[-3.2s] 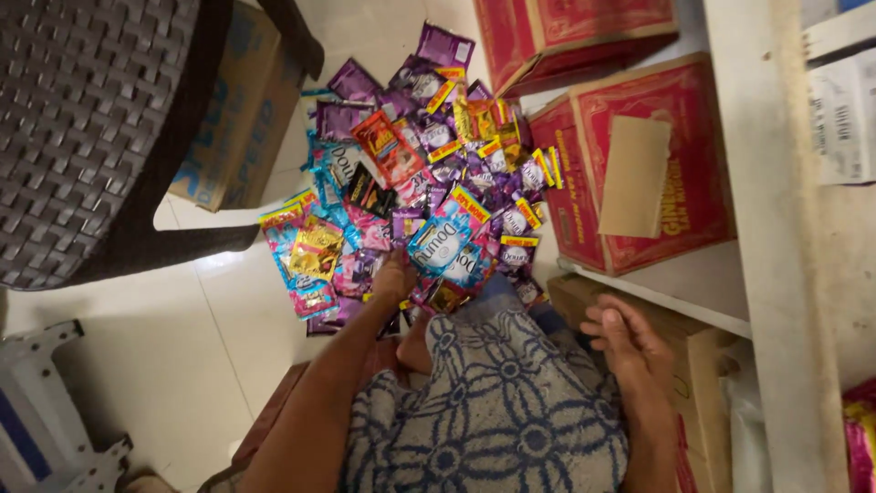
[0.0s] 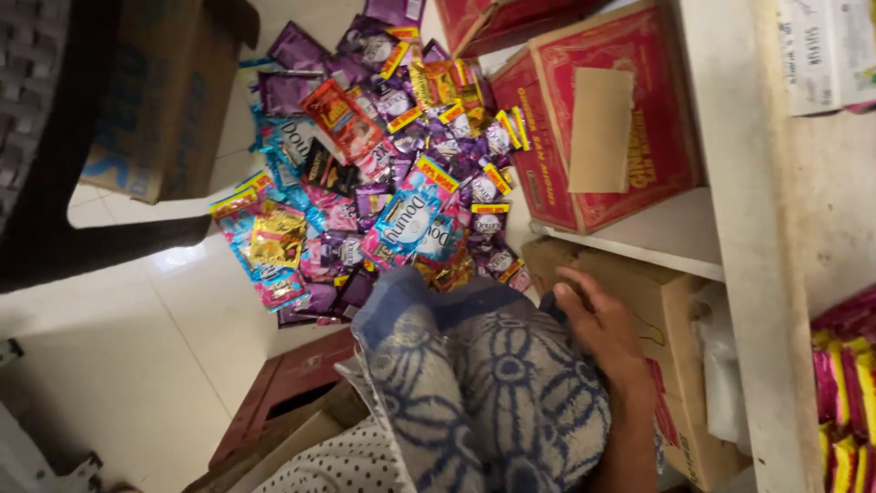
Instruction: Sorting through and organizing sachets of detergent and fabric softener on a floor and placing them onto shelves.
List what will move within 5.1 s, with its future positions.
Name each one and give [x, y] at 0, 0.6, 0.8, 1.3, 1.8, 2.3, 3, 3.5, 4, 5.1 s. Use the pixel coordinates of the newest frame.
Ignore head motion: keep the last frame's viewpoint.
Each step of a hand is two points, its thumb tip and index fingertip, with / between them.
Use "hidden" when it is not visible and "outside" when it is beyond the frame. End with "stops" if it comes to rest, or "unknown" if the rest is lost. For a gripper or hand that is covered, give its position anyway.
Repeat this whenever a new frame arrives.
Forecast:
blue and pink Downy sachet: [412, 212] [412, 212] [412, 212] [412, 212] [424, 199] [608, 343] [639, 286] [640, 291] [631, 292] [616, 298]
blue and pink Downy sachet: [245, 226] [245, 226] [245, 226] [245, 226] [245, 226] [245, 226] [245, 226] [245, 226] [263, 214] [267, 190]
gray and blue patterned towel: [486, 383] [449, 383] [475, 390] stops
left hand: outside/[236, 483] [230, 382]/[225, 372] [243, 355]/[237, 345] [413, 228]/[386, 195] [396, 222]/[400, 195] [486, 274]/[530, 211] [382, 217]/[388, 212] [278, 275]/[256, 273] [289, 247]/[278, 246] [287, 219]/[282, 221]
right hand: [560, 290]/[557, 273] [560, 290]/[560, 271] [557, 293]/[557, 272] [562, 290]/[562, 275] [593, 284]/[587, 265] [603, 285]/[586, 257] [626, 306]/[639, 285] [652, 317]/[666, 290] [647, 318]/[657, 292] [633, 324]/[640, 304]

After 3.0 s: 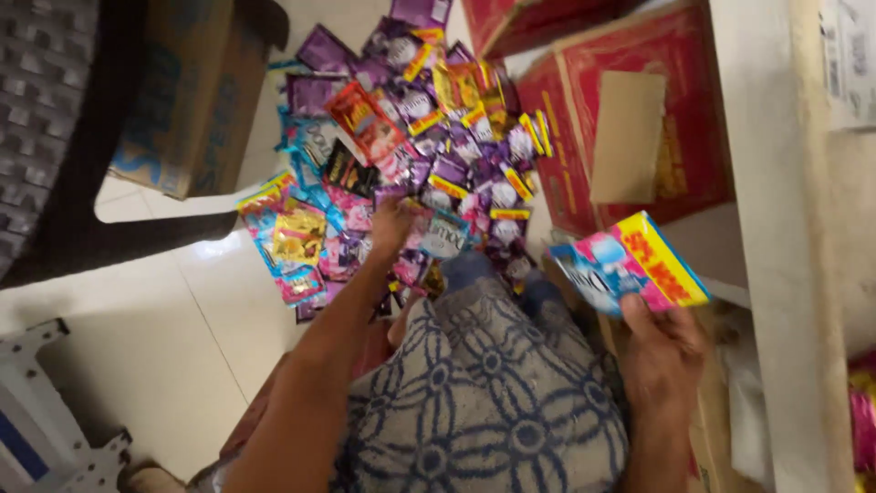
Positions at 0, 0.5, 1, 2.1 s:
blue and pink Downy sachet: [630, 268] [638, 280] [629, 281] [616, 289]
blue and pink Downy sachet: [267, 223] [267, 223] [287, 208] [293, 184]
left hand: [400, 218]/[406, 214] [302, 274]/[281, 271] [313, 248]/[303, 247] [312, 221]/[308, 223]
right hand: [632, 305]/[647, 285] [659, 317]/[674, 292] [652, 316]/[664, 293] [641, 326]/[649, 307]

